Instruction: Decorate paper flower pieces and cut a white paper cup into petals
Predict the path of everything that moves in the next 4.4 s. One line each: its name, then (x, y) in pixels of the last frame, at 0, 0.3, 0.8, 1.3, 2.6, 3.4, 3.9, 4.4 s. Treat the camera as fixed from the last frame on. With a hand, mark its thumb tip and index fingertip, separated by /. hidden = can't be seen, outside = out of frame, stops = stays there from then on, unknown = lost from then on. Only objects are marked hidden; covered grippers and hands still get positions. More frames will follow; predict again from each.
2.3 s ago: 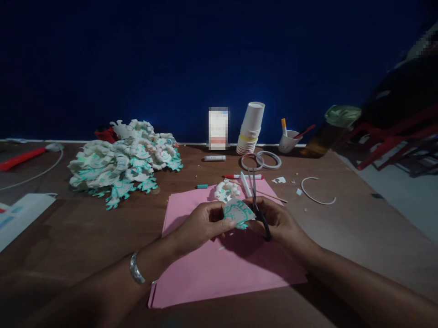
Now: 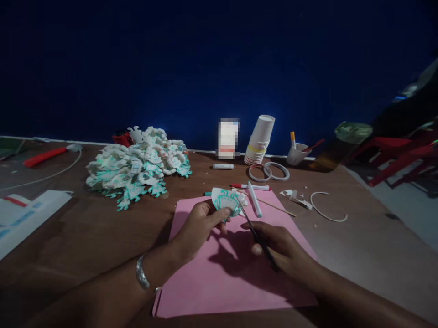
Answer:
white paper cup piece with teal drawing: (226, 201) (229, 206) (230, 208) (232, 210) (232, 212) stops
left hand: (232, 208)/(230, 214) (237, 212)/(234, 222) (237, 215)/(234, 224) (238, 217)/(234, 230) (239, 218)/(235, 232) (238, 218)/(234, 227) (238, 218)/(232, 227) (236, 213)/(232, 222)
right hand: (249, 244)/(240, 233) (248, 243)/(240, 234) (250, 244)/(240, 231) (249, 244)/(240, 232) (249, 243)/(243, 238) (252, 244)/(246, 243) (252, 246)/(246, 243) (252, 247)/(247, 248)

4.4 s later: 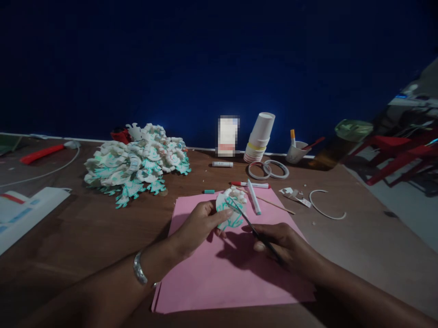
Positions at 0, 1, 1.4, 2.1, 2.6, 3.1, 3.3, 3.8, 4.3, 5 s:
white paper cup piece with teal drawing: (230, 211) (229, 211) (230, 213) (230, 217) (232, 220) (231, 221) (232, 221) (235, 222) (233, 223) (236, 224)
left hand: (235, 210)/(230, 219) (235, 211)/(234, 217) (238, 213)/(236, 224) (237, 215)/(234, 227) (237, 215)/(233, 234) (234, 213)/(227, 232) (233, 212)/(228, 229) (240, 213)/(238, 230) (236, 215)/(235, 231) (239, 215)/(240, 233)
right hand: (250, 244)/(246, 245) (249, 240)/(237, 233) (250, 240)/(247, 245) (250, 245)/(252, 252) (249, 244)/(247, 248) (249, 247)/(247, 252) (249, 247)/(247, 249) (249, 243)/(244, 246) (250, 246)/(248, 251) (249, 244)/(243, 247)

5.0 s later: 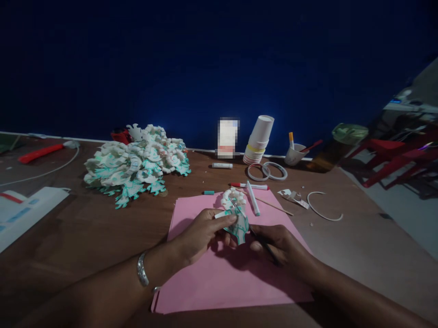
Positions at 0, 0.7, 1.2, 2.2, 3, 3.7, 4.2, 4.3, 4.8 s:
black-handled scissors: (253, 233) (252, 235) (252, 236) (248, 225) (248, 227) (246, 225) (246, 223) (247, 224) (253, 230)
white paper cup piece with teal drawing: (236, 224) (236, 228) (238, 229) (240, 233) (247, 235) (251, 232) (251, 230) (249, 230) (240, 231)
left hand: (239, 216)/(239, 234) (237, 216)/(236, 227) (238, 215)/(239, 228) (241, 217)/(242, 230) (243, 223)/(239, 244) (242, 223)/(237, 246) (242, 222)/(236, 245) (242, 221)/(232, 242) (236, 219)/(225, 234)
right hand: (248, 245)/(243, 247) (248, 248)/(248, 254) (248, 247)/(248, 254) (250, 248)/(249, 253) (248, 256)/(252, 258) (246, 255)/(257, 263) (247, 254)/(259, 263) (247, 252)/(261, 261) (250, 248)/(258, 256)

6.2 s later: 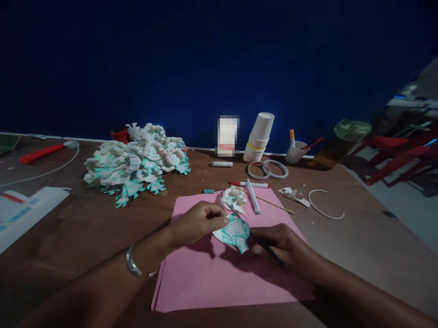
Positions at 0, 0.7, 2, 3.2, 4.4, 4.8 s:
white paper cup piece with teal drawing: (233, 232) (226, 222) (224, 211) (226, 205) (229, 205) (230, 206)
left hand: (233, 221)/(221, 232) (229, 211)/(223, 217) (228, 208)/(228, 208) (232, 211)/(228, 210) (231, 210)/(228, 210) (230, 208)/(223, 215)

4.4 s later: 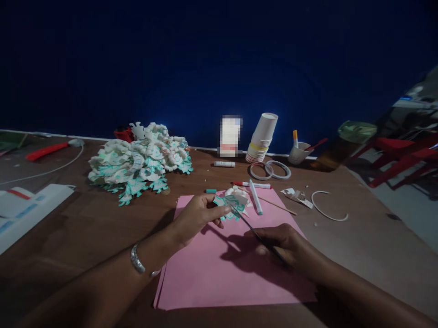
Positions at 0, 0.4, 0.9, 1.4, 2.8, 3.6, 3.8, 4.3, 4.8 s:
white paper cup piece with teal drawing: (231, 205) (233, 205) (234, 204) (234, 206) (235, 210) (237, 214) (236, 214) (234, 215) (238, 222)
left hand: (234, 210)/(230, 210) (232, 208)/(226, 214) (231, 203)/(228, 213) (232, 214)/(227, 221) (236, 211)/(230, 214) (239, 217)/(234, 227) (238, 211)/(233, 216) (237, 211)/(232, 217) (239, 215)/(234, 225)
right hand: (252, 249)/(254, 257) (252, 248)/(256, 258) (252, 250)/(255, 256) (250, 250)/(251, 258) (252, 244)/(252, 248) (253, 242)/(265, 252) (253, 243)/(263, 252) (252, 245)/(259, 254) (252, 247)/(258, 254)

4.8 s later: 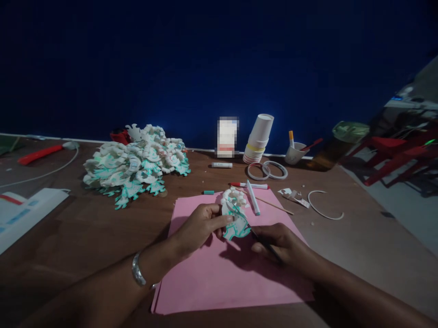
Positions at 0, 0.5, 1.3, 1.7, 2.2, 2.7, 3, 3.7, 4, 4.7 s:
black-handled scissors: (254, 232) (255, 233) (251, 231) (252, 231) (254, 233) (255, 230) (255, 229) (254, 229) (256, 228) (262, 216)
white paper cup piece with teal drawing: (235, 223) (238, 225) (242, 225) (241, 224) (239, 224) (234, 221) (228, 217) (227, 216) (229, 218) (238, 235)
left hand: (237, 216)/(232, 227) (237, 218)/(235, 229) (244, 221)/(244, 243) (241, 223)/(241, 240) (238, 223)/(235, 239) (234, 214)/(230, 226) (231, 210)/(228, 218) (230, 209)/(226, 218) (231, 211)/(225, 220) (244, 229)/(230, 236)
right hand: (250, 248)/(256, 255) (249, 248)/(255, 255) (246, 249)/(250, 256) (246, 249)/(243, 250) (249, 248)/(254, 255) (250, 244)/(257, 253) (250, 243)/(255, 251) (250, 243)/(245, 242) (251, 243)/(248, 244) (251, 232)/(252, 219)

